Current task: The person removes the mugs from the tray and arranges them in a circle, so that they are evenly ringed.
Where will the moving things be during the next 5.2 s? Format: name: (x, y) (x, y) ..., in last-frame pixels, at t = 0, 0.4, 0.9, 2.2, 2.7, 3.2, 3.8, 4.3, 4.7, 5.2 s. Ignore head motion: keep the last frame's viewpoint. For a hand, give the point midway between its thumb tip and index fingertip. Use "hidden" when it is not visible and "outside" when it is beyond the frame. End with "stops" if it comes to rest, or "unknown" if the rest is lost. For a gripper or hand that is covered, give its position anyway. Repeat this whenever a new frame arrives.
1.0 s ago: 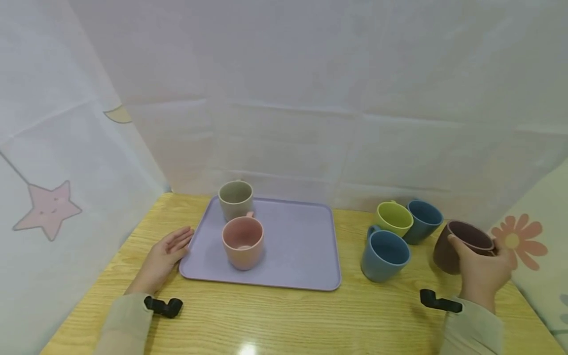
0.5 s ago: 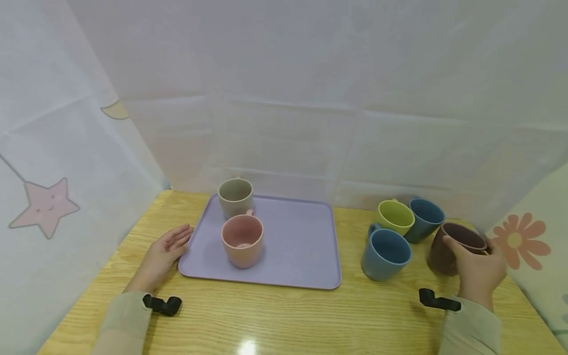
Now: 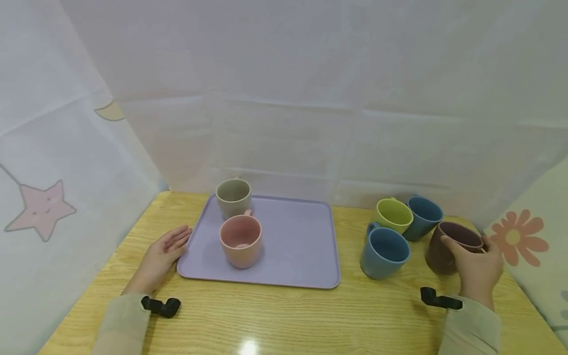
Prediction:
right hand: (460, 234) (461, 237) (455, 237) (404, 209) (341, 221) (279, 225) (243, 228) (235, 233) stops

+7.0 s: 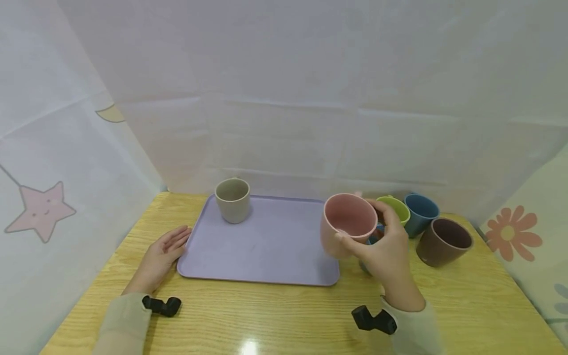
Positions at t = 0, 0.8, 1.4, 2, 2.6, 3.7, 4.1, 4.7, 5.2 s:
pink mug: (347, 225) (453, 239) (449, 265) (455, 273) stops
right hand: (344, 219) (451, 232) (448, 257) (456, 265) (453, 268) (437, 244) (380, 227) (289, 211) (246, 198)

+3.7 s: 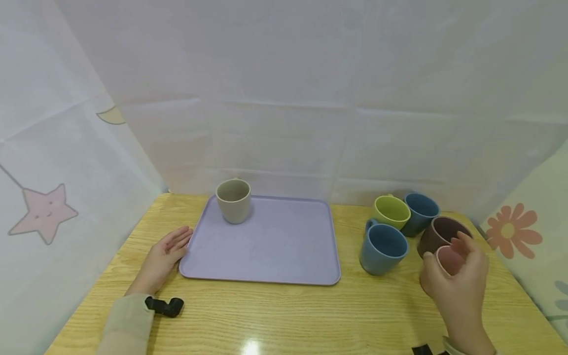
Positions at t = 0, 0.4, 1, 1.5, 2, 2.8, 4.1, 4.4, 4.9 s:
gray mug: (233, 201) (233, 201) (233, 201) (233, 201) (234, 201) (245, 207) (341, 269) (371, 288) (416, 304)
right hand: (437, 243) (381, 226) (290, 210) (247, 198) (228, 194) (238, 200) (337, 267) (368, 287) (412, 300)

